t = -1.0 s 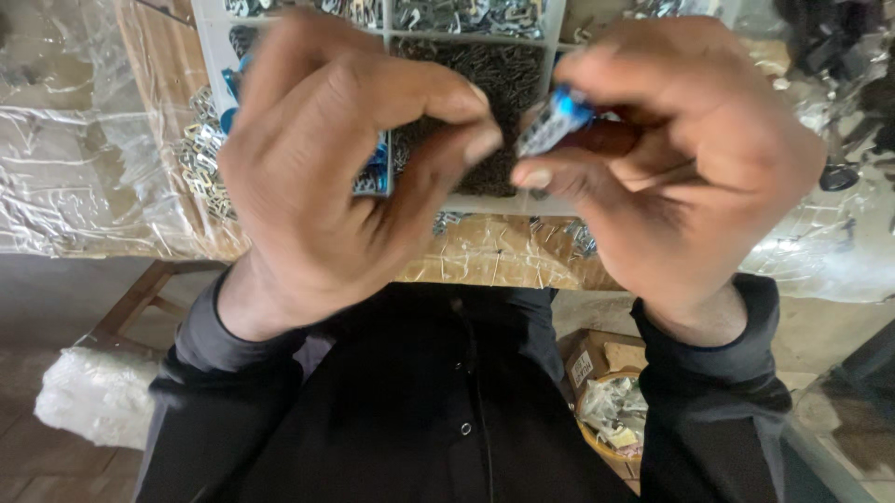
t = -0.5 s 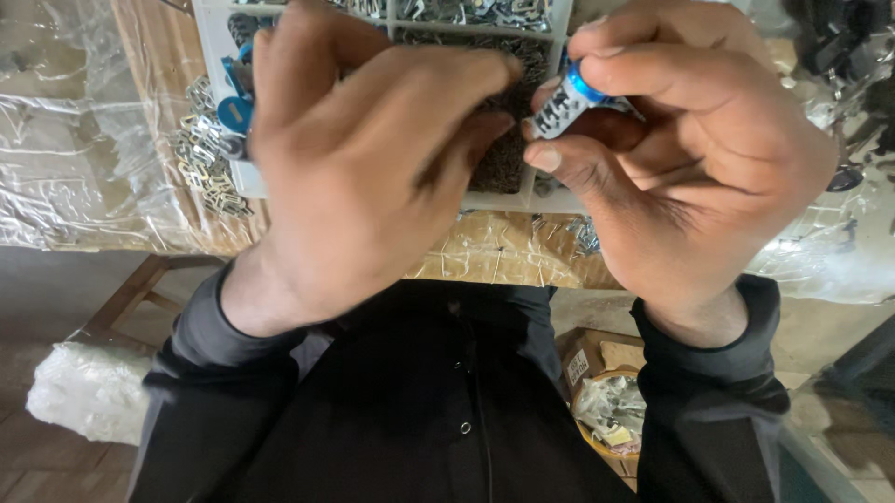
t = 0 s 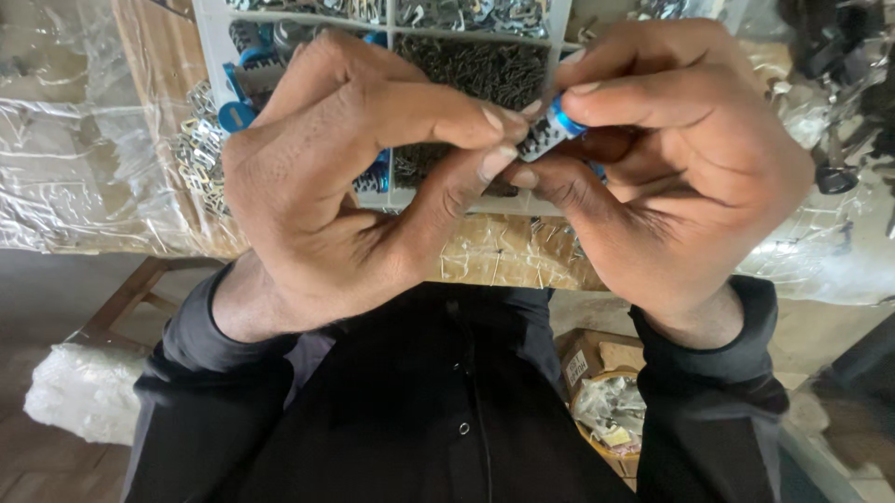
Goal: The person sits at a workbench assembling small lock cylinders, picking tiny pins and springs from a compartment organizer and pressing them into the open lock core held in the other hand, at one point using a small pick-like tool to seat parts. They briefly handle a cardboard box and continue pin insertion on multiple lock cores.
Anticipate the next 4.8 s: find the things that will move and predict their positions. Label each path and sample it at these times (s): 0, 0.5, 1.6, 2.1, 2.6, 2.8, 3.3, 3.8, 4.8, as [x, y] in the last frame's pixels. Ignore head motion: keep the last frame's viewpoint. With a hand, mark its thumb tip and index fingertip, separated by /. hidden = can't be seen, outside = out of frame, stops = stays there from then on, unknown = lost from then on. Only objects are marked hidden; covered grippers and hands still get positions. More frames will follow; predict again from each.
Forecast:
silver lock core with blue cap: [548, 130] [557, 120] [588, 358] [626, 317] [525, 348] [547, 335] [787, 331] [712, 280] [541, 366]
pair of black-headed keys on a ring: hidden hidden hidden hidden hidden hidden [671, 285] [651, 259] [651, 259]
left hand: [492, 151]/[474, 132] [484, 142]/[479, 138] [747, 242]/[757, 222] unknown
right hand: [536, 156]/[581, 85] [538, 128]/[590, 73] [577, 368]/[618, 351] [601, 327]/[647, 318] [507, 358]/[546, 337] [532, 347]/[570, 326] [724, 325]/[822, 312] [677, 300]/[768, 271] [523, 382]/[554, 350]

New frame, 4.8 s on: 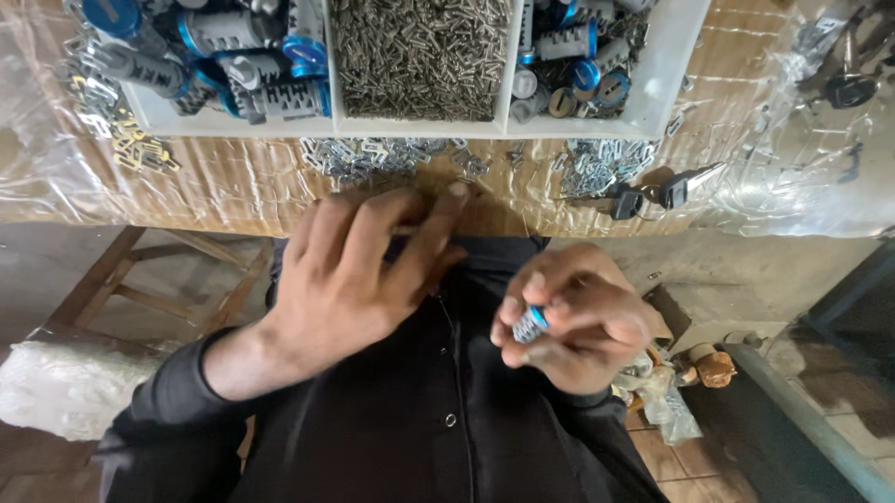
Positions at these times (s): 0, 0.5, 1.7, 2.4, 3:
silver lock core with blue cap: [530, 324] [491, 293] [402, 293] [514, 296] [490, 305]
left hand: [448, 246]/[452, 197] [395, 269]/[395, 256] [308, 245]/[264, 198] [490, 304]/[495, 300] [456, 267]/[458, 235]
right hand: [511, 343]/[543, 305] [477, 320]/[507, 263] [406, 320]/[405, 265] [506, 325]/[527, 276] [486, 331]/[496, 287]

